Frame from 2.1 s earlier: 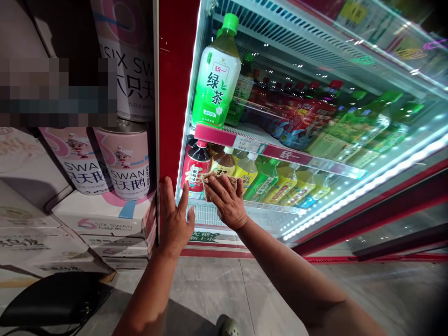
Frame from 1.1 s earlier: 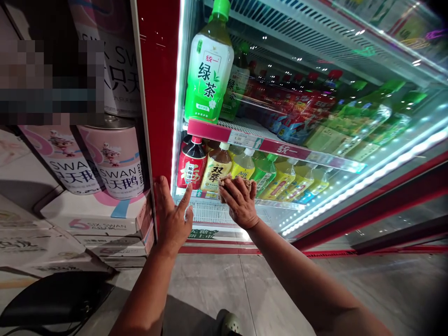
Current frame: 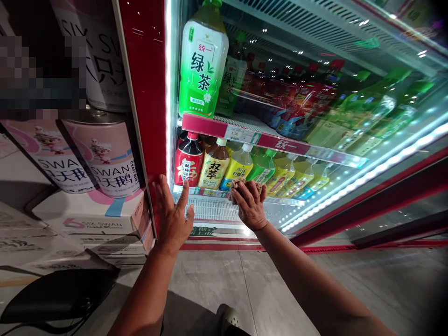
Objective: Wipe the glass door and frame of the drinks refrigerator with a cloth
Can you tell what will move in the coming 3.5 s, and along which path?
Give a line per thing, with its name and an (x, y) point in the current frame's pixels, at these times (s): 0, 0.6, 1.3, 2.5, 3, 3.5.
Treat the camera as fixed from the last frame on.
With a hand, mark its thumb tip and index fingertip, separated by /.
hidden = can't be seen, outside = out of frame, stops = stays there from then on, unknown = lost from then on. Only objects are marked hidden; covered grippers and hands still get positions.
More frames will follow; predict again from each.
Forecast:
small beige cloth: (245, 188) (248, 190) (272, 188) (297, 194) (307, 194) (315, 194)
left hand: (189, 207)/(188, 182) (190, 208)/(190, 183) (192, 208)/(197, 184) (198, 207)/(197, 183) stops
right hand: (241, 200)/(230, 189) (246, 201)/(235, 191) (263, 198)/(267, 188) (279, 202)/(306, 186) (294, 199)/(317, 188) (310, 196)/(333, 189)

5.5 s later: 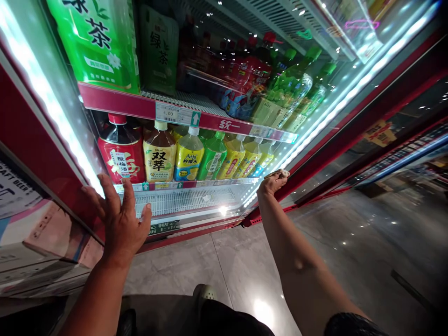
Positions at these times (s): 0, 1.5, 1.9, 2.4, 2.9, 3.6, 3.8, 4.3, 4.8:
small beige cloth: (279, 175) (293, 171) (295, 162) (299, 161) (303, 156) (306, 149) (297, 161) (286, 163) (278, 154)
left hand: (150, 204)/(128, 178) (227, 179)/(248, 172) (223, 179)/(246, 172) (242, 177)/(264, 164) (238, 176)/(257, 164) (238, 178)/(257, 163) (236, 178)/(256, 165) (233, 178)/(254, 166) (224, 178)/(249, 165)
right hand: (279, 174)/(284, 170) (289, 169)/(297, 164) (294, 163)/(304, 159) (299, 160)/(309, 154) (308, 157)/(312, 149) (299, 156)/(314, 144) (292, 162)/(305, 151) (282, 164)/(294, 154) (270, 161)/(283, 150)

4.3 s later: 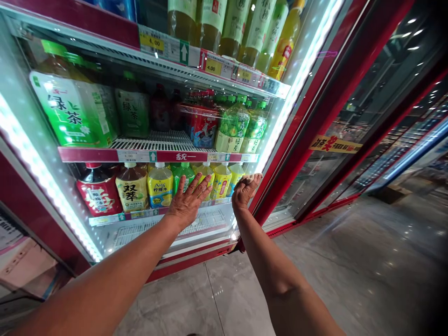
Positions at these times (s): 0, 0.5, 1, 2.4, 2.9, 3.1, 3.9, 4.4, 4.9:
small beige cloth: (248, 181) (237, 175) (224, 179) (203, 180) (194, 178) (186, 187) (169, 190) (157, 191) (152, 186)
left hand: (195, 201)/(214, 187) (187, 202)/(207, 187) (184, 203)/(203, 188) (167, 209)/(179, 189) (159, 211)/(167, 190) (154, 212)/(160, 191) (142, 214)/(148, 191) (126, 218)/(129, 194) (117, 219)/(122, 193)
right hand: (243, 183)/(254, 172) (230, 181)/(242, 170) (216, 185)/(222, 171) (194, 190)/(193, 175) (189, 189)/(184, 175) (180, 197)/(170, 185) (166, 201)/(152, 193) (157, 203)/(138, 195) (150, 198)/(132, 188)

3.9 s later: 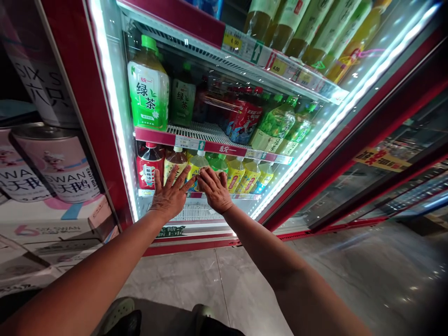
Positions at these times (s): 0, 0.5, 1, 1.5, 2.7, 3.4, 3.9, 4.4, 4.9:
small beige cloth: (209, 177) (201, 176) (198, 171) (190, 164) (165, 166) (155, 157) (141, 161) (128, 163) (113, 138)
left hand: (185, 194)/(197, 175) (171, 195)/(182, 174) (166, 194)/(176, 173) (155, 193)/(165, 172) (139, 193)/(147, 170) (130, 191)/(132, 164) (125, 188)/(108, 159) (113, 187)/(95, 156) (111, 184)/(91, 152)
right hand: (206, 187)/(195, 177) (199, 186)/(186, 177) (195, 182)/(183, 170) (185, 179)/(173, 166) (163, 183)/(145, 171) (152, 175)/(135, 160) (137, 175)/(119, 163) (121, 176)/(102, 164) (114, 157)/(85, 141)

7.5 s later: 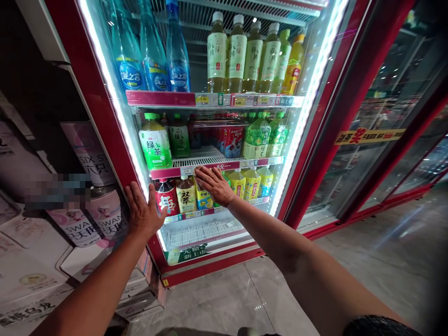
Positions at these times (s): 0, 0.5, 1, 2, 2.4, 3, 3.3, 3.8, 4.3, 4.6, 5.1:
small beige cloth: (207, 175) (217, 174) (229, 175) (246, 175) (258, 171) (274, 172) (279, 169) (287, 168) (294, 163) (294, 160) (295, 158)
left hand: (165, 206)/(151, 184) (192, 196)/(189, 174) (196, 200)/(188, 177) (195, 201)/(185, 178) (196, 203)/(185, 178) (195, 201)/(186, 177) (195, 202)/(188, 177) (197, 200)/(188, 178) (215, 197)/(218, 175) (217, 196)/(220, 175) (225, 192)/(227, 170)
right hand: (206, 186)/(192, 178) (217, 185)/(204, 177) (226, 185)/(217, 176) (241, 183)/(237, 173) (252, 177)/(256, 164) (271, 173)/(280, 162) (276, 172)/(287, 159) (284, 171)/(294, 160) (293, 163)/(305, 156) (293, 161)/(304, 152) (292, 161)/(302, 150)

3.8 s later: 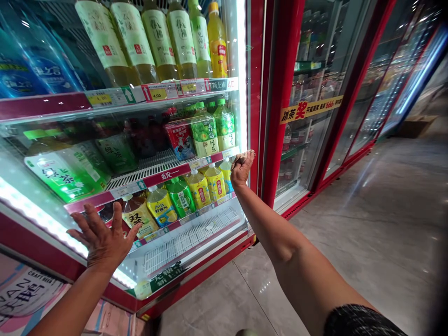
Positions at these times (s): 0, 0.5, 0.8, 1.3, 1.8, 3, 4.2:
small beige cloth: (242, 159) (249, 151) (248, 149) (247, 147) (248, 145) (225, 155) (186, 174)
left hand: (140, 225)/(114, 204) (163, 214)/(157, 189) (167, 212)/(161, 188) (174, 205)/(167, 180) (177, 208)/(169, 181) (172, 208)/(175, 186) (164, 209)/(156, 183)
right hand: (239, 162)/(247, 149) (248, 152)/(258, 142) (246, 150)/(255, 139) (244, 150)/(252, 136) (246, 147)/(256, 135) (222, 160)/(230, 145) (185, 181)/(178, 166)

